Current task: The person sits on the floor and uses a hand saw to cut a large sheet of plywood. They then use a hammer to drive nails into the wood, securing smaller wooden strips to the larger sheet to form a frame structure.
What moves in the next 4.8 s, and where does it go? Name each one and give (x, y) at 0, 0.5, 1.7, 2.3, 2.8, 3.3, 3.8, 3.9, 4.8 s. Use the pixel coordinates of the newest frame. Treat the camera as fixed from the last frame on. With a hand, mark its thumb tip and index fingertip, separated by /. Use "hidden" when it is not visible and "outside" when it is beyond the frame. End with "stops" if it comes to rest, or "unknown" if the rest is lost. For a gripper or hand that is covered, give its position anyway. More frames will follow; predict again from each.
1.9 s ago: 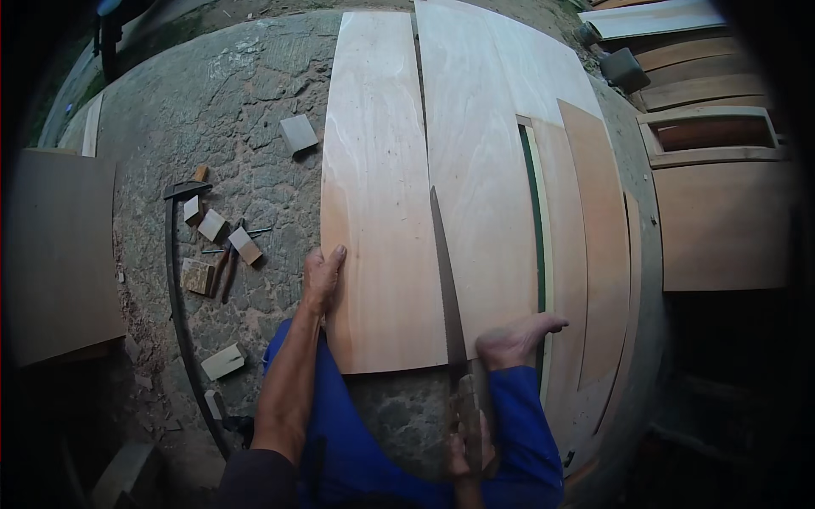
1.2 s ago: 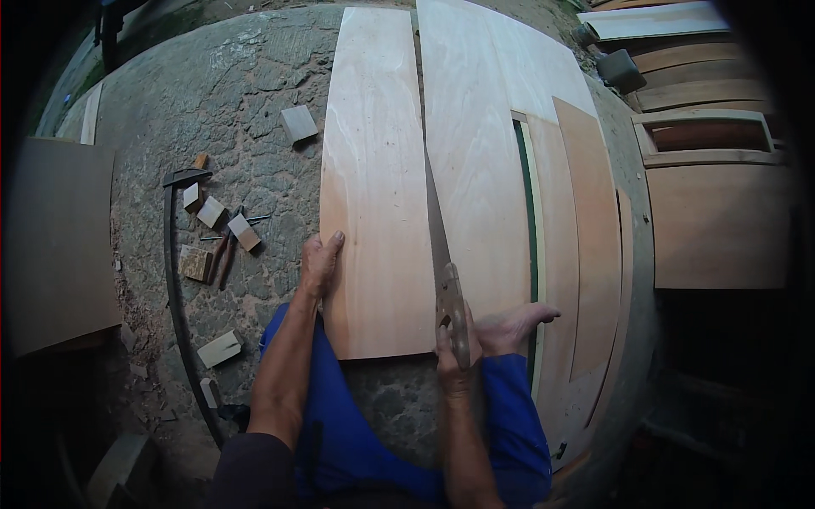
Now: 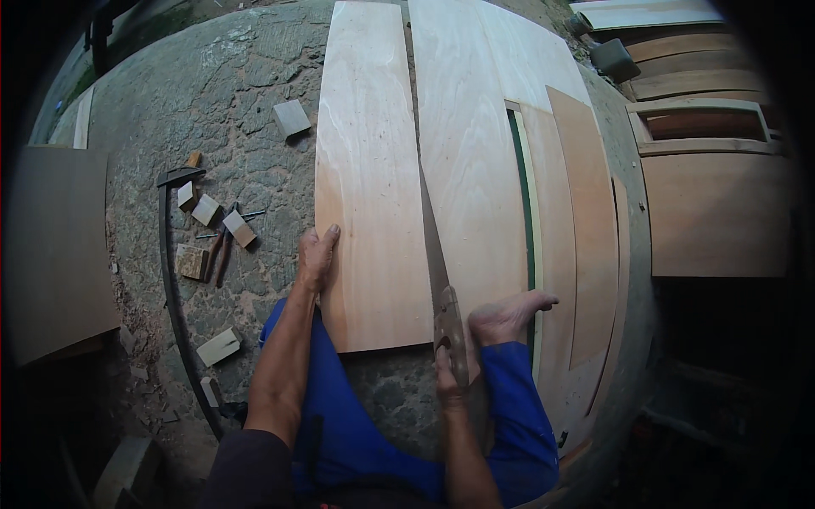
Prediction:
hand saw with wooden handle: (438, 274) (457, 235) (445, 232) (456, 291) (457, 310) (461, 315) (438, 288) (443, 243) (461, 319)
narrow pale plywood strip: (371, 172) (398, 154) (383, 124) (398, 123) (398, 121) (418, 133) (382, 126) (394, 123) (411, 116)
left hand: (335, 229)/(339, 230) (359, 238)/(362, 236) (379, 256)/(378, 248) (380, 254)/(380, 247) (389, 253)/(390, 247) (376, 249)/(376, 242) (375, 248)/(376, 244) (374, 246)/(375, 241) (413, 227)/(408, 221)
right hand: (439, 356)/(456, 333) (456, 297)/(474, 276) (444, 304)/(468, 277) (446, 377)/(469, 353) (448, 403)/(472, 381) (439, 395)/(461, 371) (435, 368)/(458, 344) (437, 328)/(459, 304) (448, 414)/(471, 390)

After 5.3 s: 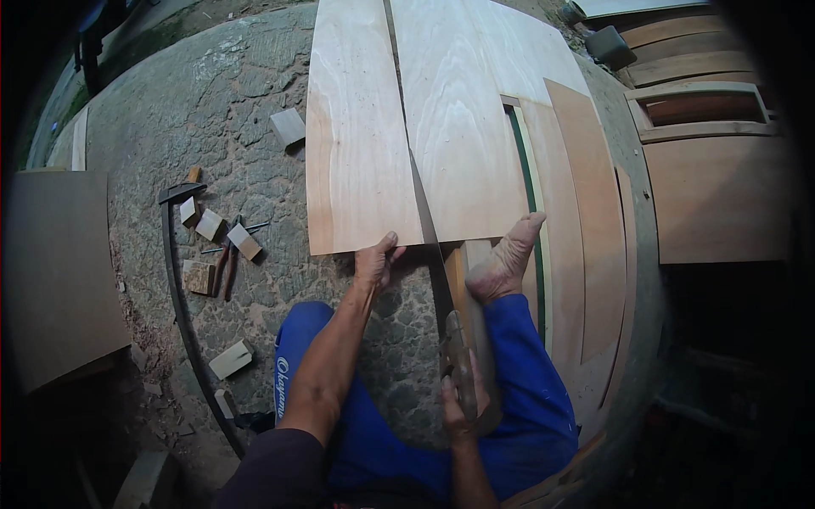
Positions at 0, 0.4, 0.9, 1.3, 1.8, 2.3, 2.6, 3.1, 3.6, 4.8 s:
hand saw with wooden handle: (441, 286) (443, 282) (435, 248) (436, 271) (436, 241) (441, 265) (438, 298) (408, 229) (327, 186) (337, 201)
narrow pale plywood strip: (359, 122) (372, 123) (363, 124) (363, 121) (367, 117) (368, 114) (370, 116) (339, 79) stops
wide pale plywood panel: (455, 112) (455, 112) (455, 112) (455, 112) (455, 112) (455, 112) (455, 112) (455, 112) (455, 112) (665, 187)
left hand: (399, 232)/(393, 227) (397, 238)/(393, 231) (391, 236)/(387, 230) (396, 236)/(392, 229) (389, 231)/(384, 225) (396, 229)/(391, 223) (397, 226)/(392, 220) (271, 247)/(247, 231) (281, 276)/(259, 253) (273, 272)/(246, 248)
right hand: (448, 378)/(470, 352) (442, 369)/(463, 342) (439, 342)/(457, 317) (439, 356)/(460, 331) (435, 337)/(453, 310) (440, 361)/(460, 336) (442, 389)/(462, 365) (407, 324)/(422, 298) (358, 272)/(343, 246) (650, 289)/(640, 284)

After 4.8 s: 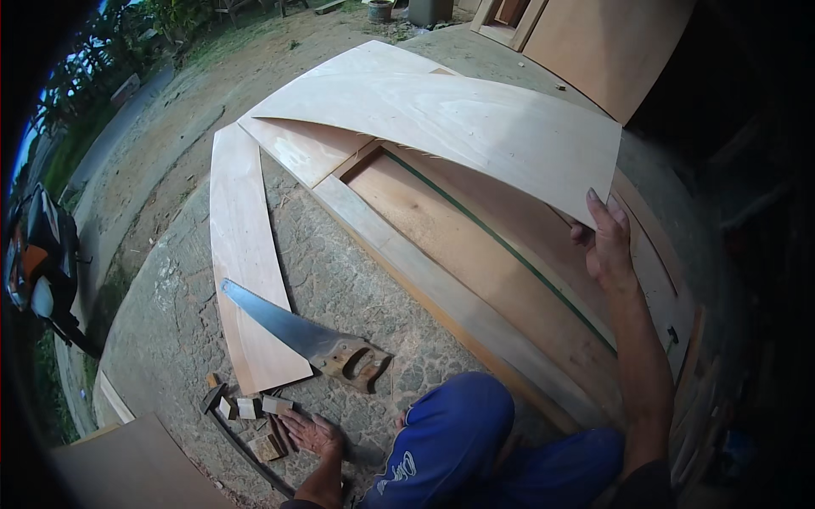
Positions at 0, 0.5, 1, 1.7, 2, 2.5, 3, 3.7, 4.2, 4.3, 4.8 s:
wide pale plywood panel: (471, 125) (501, 262) (484, 292) (531, 315) (518, 311) (485, 284) (479, 288) (491, 323) (486, 279) (475, 282) (491, 290)
left hand: (315, 415)/(284, 411) (337, 372)/(311, 358) (387, 256)/(357, 242) (497, 342)/(500, 341) (467, 379)/(461, 382) (390, 229)/(350, 222) (379, 243)/(346, 234) (366, 235)/(352, 227) (391, 223)/(355, 216) (384, 229)/(348, 223) (387, 227)/(361, 214)
right hand: (593, 193)/(582, 196) (602, 393)/(601, 379) (605, 426)/(602, 413) (620, 430)/(623, 416) (611, 432)/(614, 419) (601, 431)/(605, 422) (599, 433)/(602, 423) (591, 424)/(599, 424) (602, 419)/(602, 420) (602, 415)/(603, 417) (603, 411)/(603, 412)

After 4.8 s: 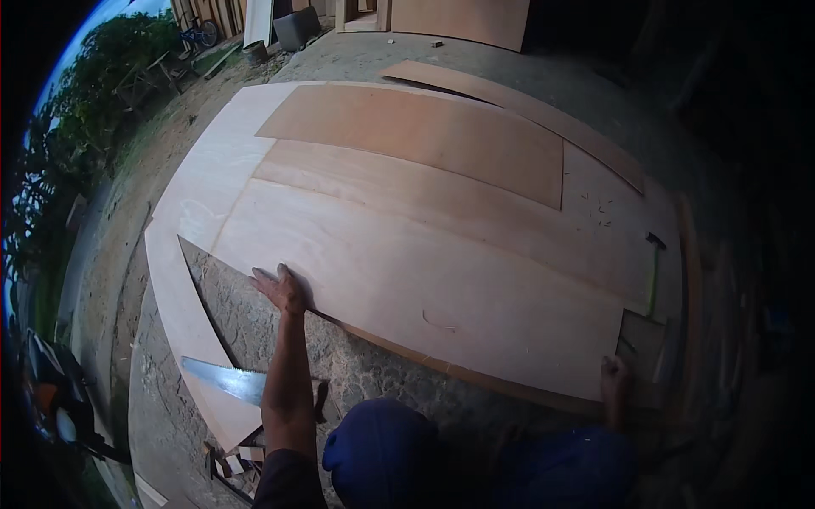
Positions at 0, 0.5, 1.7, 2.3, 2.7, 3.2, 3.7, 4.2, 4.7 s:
wide pale plywood panel: (427, 277) (464, 293) (405, 284) (442, 295) stops
small nail: hidden hidden hidden hidden hidden hidden (593, 224) (558, 265) (456, 222)
left hand: (286, 264)/(264, 262) (277, 206)/(250, 199) (347, 406)/(339, 389) (438, 273)/(446, 247) (385, 271)/(376, 243) (377, 268)/(369, 242) (493, 272)/(502, 254) (553, 269)/(555, 263) (441, 235)/(447, 226)
right hand: (607, 358)/(609, 359) (608, 410)/(625, 400) (587, 347)/(582, 330) (560, 410)/(561, 398) (582, 250)/(580, 243) (594, 240)/(594, 238) (587, 233)/(589, 232) (557, 267)/(556, 271) (623, 261)/(631, 245)

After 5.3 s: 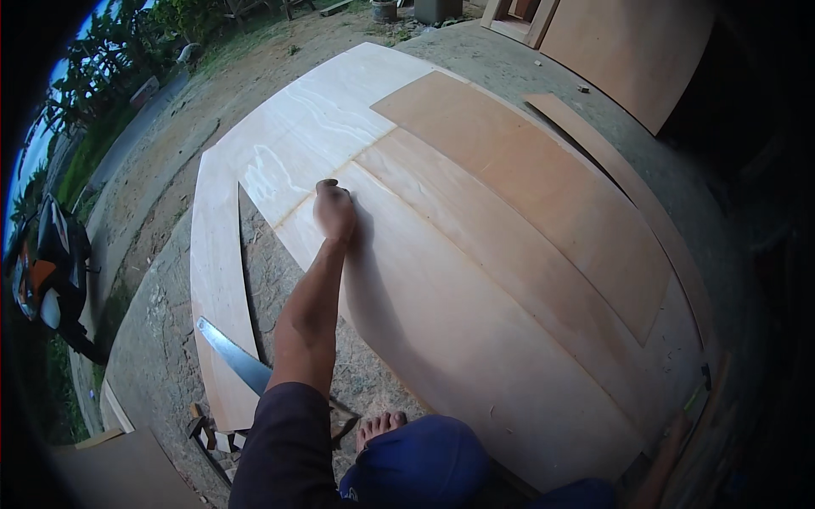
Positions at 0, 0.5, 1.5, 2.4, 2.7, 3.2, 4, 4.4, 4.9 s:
green-handled hammer: (694, 398) (488, 180) (360, 156) (298, 319) (304, 304) (300, 296) (626, 492) (624, 493) (650, 411)
small nail: (430, 221) (350, 166) (354, 165) hidden hidden hidden hidden hidden hidden
left hand: (344, 191)/(336, 182) (350, 165)/(344, 157) (355, 167)/(347, 158) (347, 188)/(346, 174) (349, 186)/(348, 172) (345, 183)/(344, 169) (324, 180)/(323, 167) (325, 180)/(325, 167) (332, 181)/(332, 169)
right hand: (682, 410)/(681, 412) (495, 224)/(493, 224) (382, 194)/(382, 168) (331, 357)/(322, 325) (327, 339)/(322, 309) (319, 335)/(315, 304) (619, 498)/(627, 492) (611, 507)/(620, 499) (636, 421)/(648, 413)

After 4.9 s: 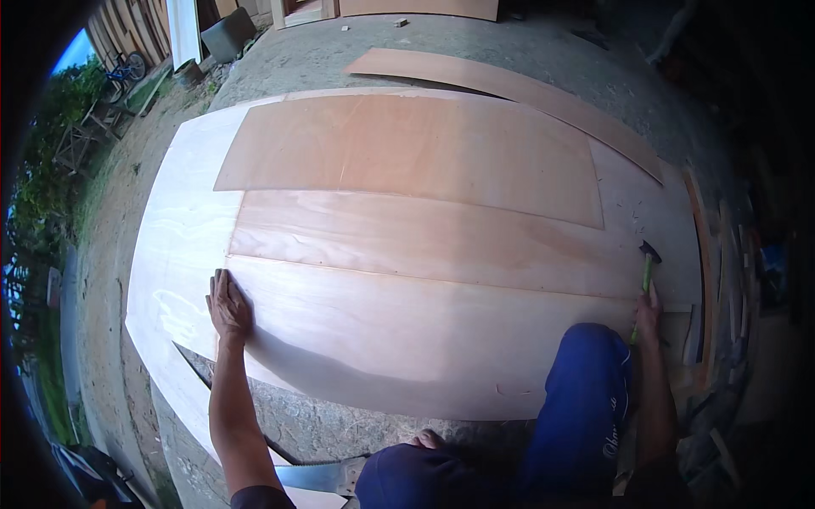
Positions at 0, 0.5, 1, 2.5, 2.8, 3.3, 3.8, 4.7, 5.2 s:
wide pale plywood panel: (414, 341) (414, 341) (414, 341) (414, 341) (414, 341) (414, 341) (414, 341) (459, 342) (456, 264)
green-handled hammer: (647, 277) (620, 247) stops
green pencil: hidden hidden (652, 335) (670, 326) (666, 322) (670, 371) (654, 399) hidden hidden
left hand: (226, 286)/(219, 273) (228, 296)/(215, 284) (420, 299)/(423, 265) unknown
right hand: (639, 288)/(646, 273) (659, 294)/(658, 283) (655, 345)/(656, 334) (668, 318)/(669, 322) (664, 317)/(667, 312) (666, 370)/(669, 363) (652, 400)/(654, 394) (656, 353)/(655, 343) (665, 291)/(656, 284)

